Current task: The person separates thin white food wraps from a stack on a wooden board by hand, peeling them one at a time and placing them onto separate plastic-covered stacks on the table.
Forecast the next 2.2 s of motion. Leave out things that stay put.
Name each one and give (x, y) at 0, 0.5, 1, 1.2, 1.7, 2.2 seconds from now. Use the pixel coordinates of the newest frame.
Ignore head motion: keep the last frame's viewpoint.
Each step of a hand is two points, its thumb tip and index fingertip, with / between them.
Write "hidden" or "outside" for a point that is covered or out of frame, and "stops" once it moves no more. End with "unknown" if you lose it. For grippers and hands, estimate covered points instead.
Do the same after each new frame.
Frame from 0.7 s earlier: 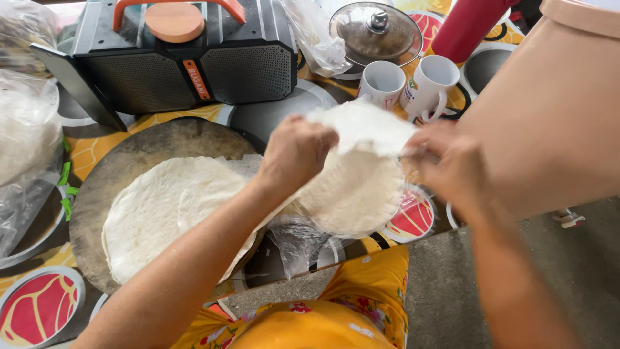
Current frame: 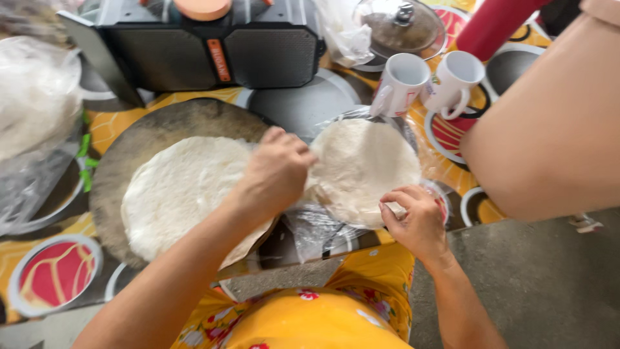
thin white round wrap: (192, 197) (213, 194) (228, 174) (256, 177) (407, 183) (393, 140)
left hand: (305, 169)/(308, 163) (240, 236)/(218, 201) (213, 174)/(206, 173) (231, 157)/(223, 149) (368, 151)/(370, 145) (351, 152)/(354, 164)
right hand: (380, 207)/(383, 200) (309, 189)/(307, 179) (281, 165)/(288, 144) (302, 150)/(299, 141) (409, 127)/(404, 117) (410, 174)/(409, 170)

